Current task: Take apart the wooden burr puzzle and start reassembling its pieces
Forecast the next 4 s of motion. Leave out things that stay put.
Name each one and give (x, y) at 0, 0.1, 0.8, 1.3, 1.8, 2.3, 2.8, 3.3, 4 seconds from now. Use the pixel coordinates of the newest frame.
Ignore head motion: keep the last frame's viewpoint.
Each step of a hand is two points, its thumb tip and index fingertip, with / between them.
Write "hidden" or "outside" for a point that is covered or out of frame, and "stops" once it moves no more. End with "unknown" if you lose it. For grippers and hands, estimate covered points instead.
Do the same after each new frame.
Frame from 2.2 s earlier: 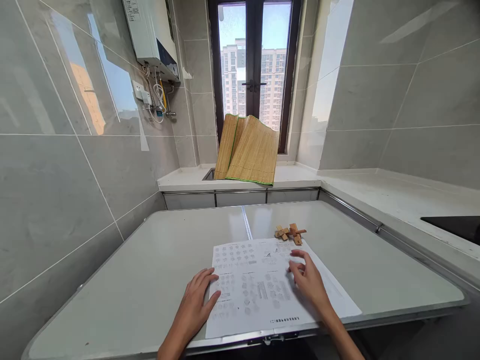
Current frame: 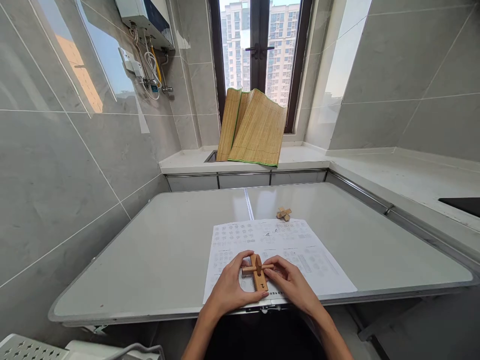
brown notched wooden puzzle piece: (260, 281) (260, 281) (257, 282) (252, 272) (255, 277) (258, 281) stops
left hand: (266, 296)/(255, 254) (265, 296)/(255, 254) (261, 295)/(252, 253) (258, 283)/(248, 249) (257, 291)/(258, 256) (268, 305)/(253, 249) (261, 294)/(254, 252) stops
right hand: (266, 269)/(263, 269) (266, 270)/(263, 271) (265, 272)/(255, 272) (268, 265)/(263, 254) (265, 269)/(264, 275) (267, 270)/(268, 277) (265, 273)/(265, 279) stops

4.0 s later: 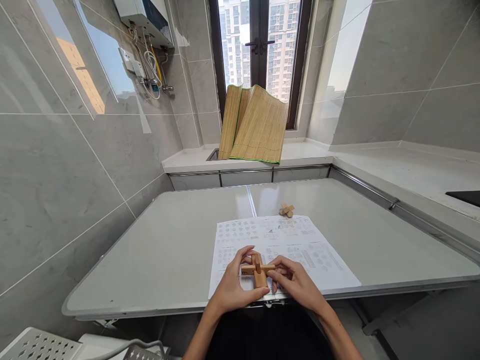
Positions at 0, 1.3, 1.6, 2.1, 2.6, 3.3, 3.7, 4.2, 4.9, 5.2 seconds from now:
brown slotted wooden puzzle piece: (258, 265) (259, 263) (259, 263) (256, 262) (255, 275) (259, 260) (262, 257) (267, 250) (270, 257) (269, 259)
brown notched wooden puzzle piece: (260, 279) (261, 277) (261, 278) (257, 275) (259, 248) (219, 232) (223, 235) stops
brown notched wooden puzzle piece: (248, 269) (248, 269) (247, 270) (244, 267) (247, 262) (249, 256) (252, 252) (259, 248) (263, 253) (263, 255)
left hand: (265, 291)/(255, 247) (268, 292)/(257, 249) (268, 294)/(258, 249) (264, 291)/(256, 245) (268, 264)/(260, 224) (227, 239)/(219, 222) (232, 233)/(235, 230) (257, 237)/(259, 247) (263, 243)/(262, 254) (264, 245)/(262, 255)
right hand: (268, 271)/(267, 274) (267, 268)/(264, 268) (267, 270)/(265, 269) (266, 272)/(264, 272) (267, 265)/(267, 267) (268, 261)/(267, 264) (271, 259)/(271, 261) (275, 258)/(273, 256) (278, 265)/(271, 251) (278, 267)/(271, 253)

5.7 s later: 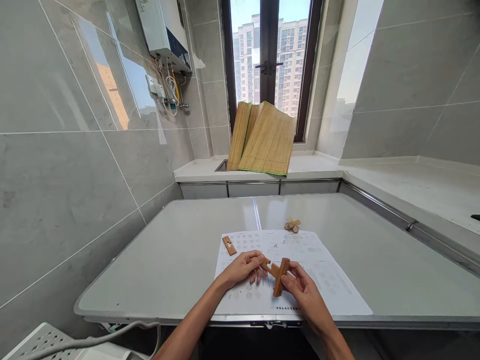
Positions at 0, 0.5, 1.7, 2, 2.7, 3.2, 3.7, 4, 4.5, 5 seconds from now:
brown slotted wooden puzzle piece: (281, 277) (282, 276) (257, 264) (246, 242) (229, 243) stops
brown notched wooden puzzle piece: (229, 245) (229, 245) (229, 245) (229, 245) (225, 250) (217, 246) stops
brown notched wooden puzzle piece: (273, 269) (271, 267) (221, 248) (222, 252) hidden hidden hidden hidden (214, 248) (214, 248)
pale wooden burr puzzle piece: (293, 225) (293, 225) (293, 225) (293, 225) (293, 225) (293, 225) (289, 226) (275, 230) (247, 238) (236, 245)
left hand: (265, 256)/(267, 267) (263, 257)/(265, 268) (220, 233)/(219, 242) (216, 239)/(216, 245) (237, 255)/(231, 239) (236, 253)/(236, 240) (236, 250)/(235, 238) (237, 250)/(236, 238) (244, 248)/(240, 232) (245, 254)/(242, 238)
right hand: (283, 274)/(279, 267) (287, 272)/(279, 263) (264, 260)/(261, 261) (255, 243)/(252, 241) (235, 241)/(238, 235) (290, 229)/(288, 221) (289, 232)/(291, 225) (285, 226)/(284, 221) (250, 236)/(251, 233) (241, 242)/(240, 244)

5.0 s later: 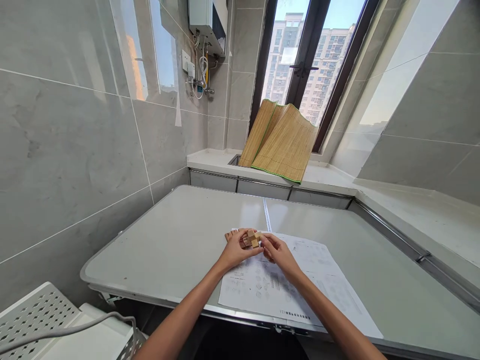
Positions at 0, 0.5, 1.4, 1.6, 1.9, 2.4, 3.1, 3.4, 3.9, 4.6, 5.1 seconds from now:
pale wooden burr puzzle piece: (251, 239) (256, 248) (261, 254) (262, 258) (264, 259) (262, 256) (261, 256) (261, 256) (260, 251) (258, 253) (260, 256)
left hand: (263, 251)/(259, 234) (267, 260)/(264, 246) (270, 272)/(269, 245) (270, 275)/(269, 247) (271, 277)/(271, 247) (270, 271)/(268, 243) (271, 269)/(268, 243) (270, 271)/(269, 244) (271, 269)/(268, 244) (266, 267)/(261, 248) (268, 270)/(263, 251)
right hand: (262, 237)/(257, 239) (265, 255)/(263, 250) (275, 256)/(265, 250) (273, 256)/(262, 249) (274, 258)/(263, 251) (277, 251)/(278, 242) (272, 262)/(266, 254) (272, 264)/(266, 258) (273, 260)/(270, 256) (287, 255)/(290, 257) (279, 257)/(282, 259)

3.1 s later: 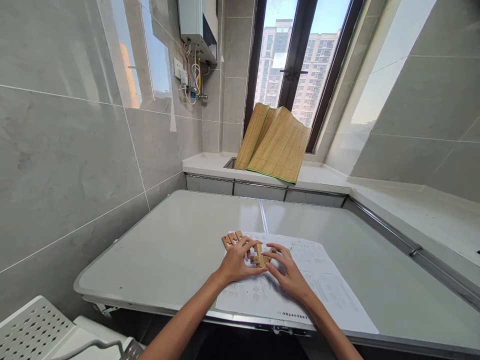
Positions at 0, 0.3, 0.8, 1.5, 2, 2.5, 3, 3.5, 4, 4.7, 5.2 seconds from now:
pale wooden burr puzzle piece: (257, 258) (257, 258) (256, 254) (255, 256) (256, 259) (255, 258) (254, 258) (248, 262) (241, 258) (236, 253) (236, 253)
pale wooden burr puzzle piece: (260, 254) (261, 255) (260, 255) (269, 252) (263, 257) (263, 257) (261, 256) (253, 260) (246, 257) stops
pale wooden burr puzzle piece: hidden hidden hidden (279, 247) (269, 251) (268, 255) (266, 255) (257, 260) (251, 257) stops
left hand: (267, 271)/(263, 245) (267, 273)/(265, 246) (267, 271)/(264, 246) (263, 270)/(258, 251) (265, 272)/(259, 253) (264, 271)/(258, 253) (262, 271)/(256, 252) (263, 272)/(264, 255) (248, 266)/(256, 243) (218, 238)/(218, 234) (218, 237)/(219, 233)
right hand: (268, 264)/(263, 256) (268, 266)/(263, 260) (269, 262)/(267, 258) (284, 256)/(286, 257) (276, 259)/(278, 260) (273, 260)/(274, 259) (272, 262)/(268, 257) (271, 266)/(265, 261) (316, 276)/(312, 274) stops

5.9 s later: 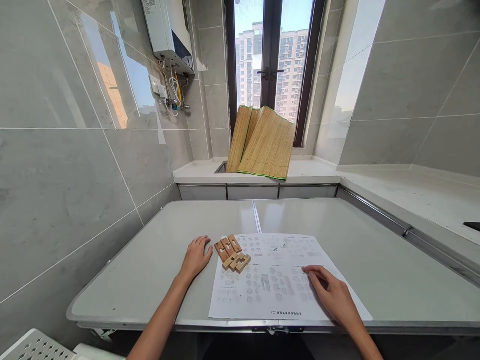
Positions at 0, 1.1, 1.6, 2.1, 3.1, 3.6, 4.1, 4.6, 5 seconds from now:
brown slotted wooden puzzle piece: (235, 243) (235, 243) (235, 243) (229, 238) (228, 236) (231, 235) (231, 236) (230, 234) (237, 231)
brown notched wooden puzzle piece: (228, 247) hidden hidden (225, 243) (223, 239) (227, 239) (228, 240) (227, 238) (233, 236)
left hand: (211, 246)/(212, 242) (233, 248)/(238, 242) (230, 243)/(235, 237) (226, 241)/(227, 233) (232, 243)/(221, 229) (236, 243)/(227, 228) (237, 241)/(227, 229) (234, 239)/(227, 228) (242, 238)/(233, 224)

